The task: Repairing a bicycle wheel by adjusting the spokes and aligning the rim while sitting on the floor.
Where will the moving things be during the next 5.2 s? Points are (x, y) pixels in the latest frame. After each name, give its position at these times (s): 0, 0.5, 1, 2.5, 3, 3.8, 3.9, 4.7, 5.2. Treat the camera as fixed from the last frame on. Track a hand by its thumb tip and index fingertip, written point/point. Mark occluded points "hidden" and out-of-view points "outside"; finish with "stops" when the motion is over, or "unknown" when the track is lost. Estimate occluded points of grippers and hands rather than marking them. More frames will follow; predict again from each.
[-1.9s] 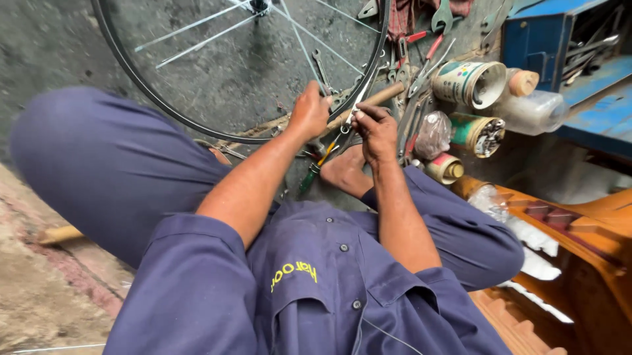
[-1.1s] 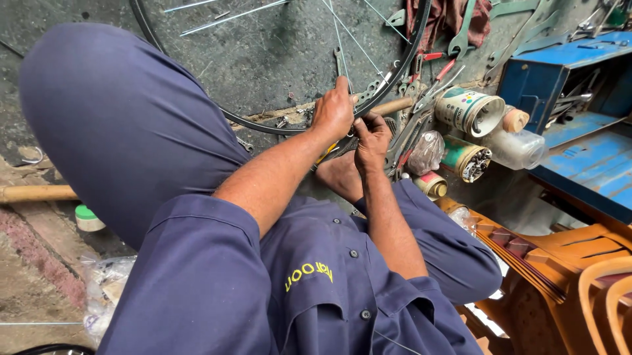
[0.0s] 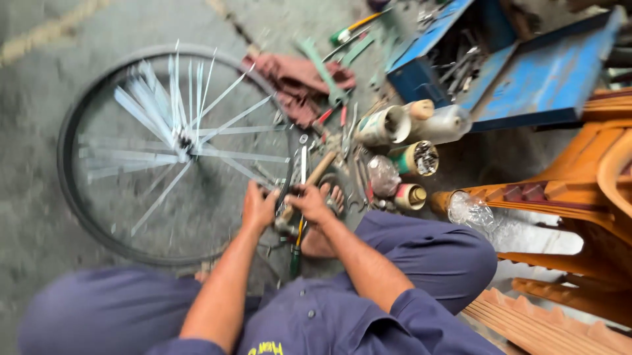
black-rimmed spoked bicycle wheel: (182, 155) (184, 157) (188, 150) (202, 141) (202, 145) (197, 143) (200, 143) (204, 133) (204, 135)
left hand: (277, 192)/(263, 183) (281, 211)/(276, 196) (282, 203)/(276, 179) (295, 190)/(286, 170) (294, 188)/(285, 172) (295, 188)/(286, 169) (300, 186)/(290, 170) (294, 171)/(292, 172) (296, 173)/(292, 172)
right hand: (285, 199)/(286, 191) (283, 197)/(284, 192) (287, 190)/(283, 196) (302, 175)/(296, 173) (301, 173)/(300, 169) (300, 173)/(300, 167) (302, 172)/(299, 167) (295, 185)/(295, 177) (294, 188)/(292, 178)

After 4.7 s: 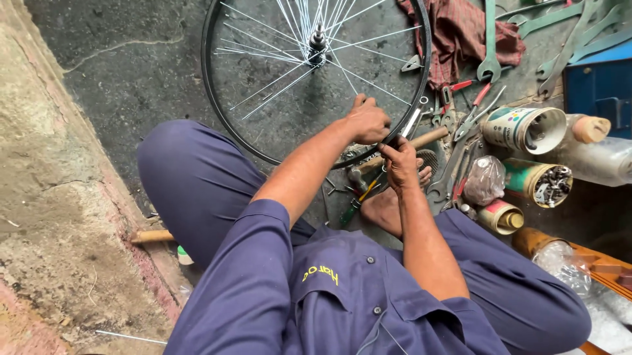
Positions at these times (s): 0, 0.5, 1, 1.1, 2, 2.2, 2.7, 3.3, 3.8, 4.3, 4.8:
black-rimmed spoked bicycle wheel: (316, 57) (315, 59) (321, 57) (321, 56) (322, 62) (318, 61) (305, 64) (311, 74) (308, 79) stops
left hand: (385, 131)/(382, 131) (386, 133)/(381, 131) (320, 73)/(312, 70) (322, 67)/(313, 65) (271, 85)/(265, 81) (335, 133)/(319, 133) (368, 133)/(367, 136) (382, 123)/(375, 126) stops
right hand: (380, 145)/(383, 138) (378, 148)/(380, 138) (381, 145)/(384, 136) (381, 145)/(385, 136) (379, 144)/(382, 138) (380, 141)/(383, 135) (403, 142)/(401, 136) (406, 144)/(404, 140) (392, 144)/(391, 139) (388, 142)/(395, 137) (385, 142)/(400, 139)

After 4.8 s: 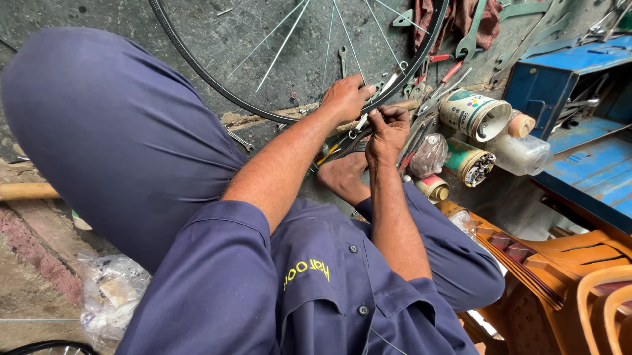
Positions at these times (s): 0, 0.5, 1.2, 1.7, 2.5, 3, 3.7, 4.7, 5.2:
black-rimmed spoked bicycle wheel: (296, 12) (297, 2) outside outside outside outside outside outside outside
right hand: (373, 111)/(388, 112) (371, 111)/(379, 102) stops

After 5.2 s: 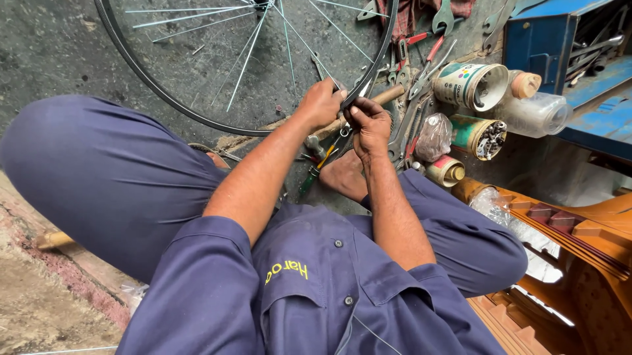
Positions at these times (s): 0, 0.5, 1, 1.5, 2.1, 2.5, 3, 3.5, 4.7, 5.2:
black-rimmed spoked bicycle wheel: (252, 12) (255, 12) (262, 15) (257, 28) (257, 31) (258, 25) (256, 1) outside outside outside
left hand: (346, 91)/(336, 89) (323, 79)/(308, 64) (334, 95)/(329, 91) (339, 91)/(329, 87) (337, 91)/(327, 90) (337, 91)/(329, 90) (341, 96)/(327, 84) (343, 98)/(329, 82) (333, 78)/(320, 62) (331, 72)/(322, 56)
right hand: (354, 108)/(356, 100) (357, 100)/(358, 95) (353, 113)/(354, 109) (341, 114)/(344, 108) (341, 113)/(345, 109) (341, 112)/(345, 104) (340, 113)/(345, 104) (339, 117)/(345, 105) (349, 82)/(338, 83) (353, 73)/(339, 79)

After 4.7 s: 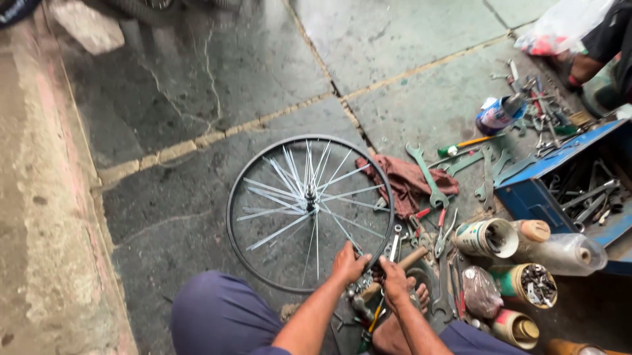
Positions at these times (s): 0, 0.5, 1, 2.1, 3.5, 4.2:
black-rimmed spoked bicycle wheel: (310, 212) (310, 208) (309, 214) (320, 223) (319, 248) (318, 246)
left hand: (369, 258)/(358, 250) (367, 254)/(358, 245) (362, 256)/(350, 247) (347, 242)/(342, 239) (327, 269)/(318, 269) (309, 264)/(302, 262)
right hand: (385, 259)/(377, 262) (383, 251)/(375, 258) (375, 255)/(370, 262) (377, 266)/(381, 273) (383, 281)/(391, 284) (387, 273)/(393, 277)

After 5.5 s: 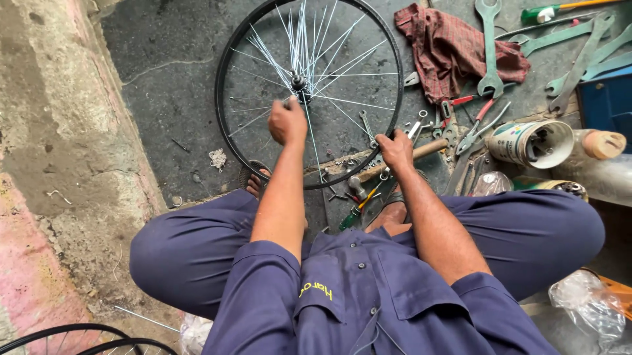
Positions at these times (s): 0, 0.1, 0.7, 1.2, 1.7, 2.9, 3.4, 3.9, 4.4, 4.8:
black-rimmed spoked bicycle wheel: (308, 94) (308, 95) (310, 90) (306, 96) (309, 92) (290, 96) (296, 99) (305, 98) (304, 103) (302, 105)
left hand: (292, 97)/(286, 105) (294, 99)/(284, 94) (306, 95)/(303, 105) (289, 89)/(285, 87) (271, 90)/(275, 94) (357, 135)/(361, 138) (368, 132)/(371, 134) (375, 131)/(375, 134) (384, 131)/(380, 134) (380, 133)/(377, 136)
right hand: (380, 135)/(387, 137) (381, 135)/(388, 138) (380, 129)/(393, 139) (377, 135)/(390, 142) (378, 133)/(390, 141) (396, 148)/(391, 141) (387, 154)/(385, 149) (377, 154)/(378, 148) (376, 152)/(380, 149) (371, 155)/(375, 149)

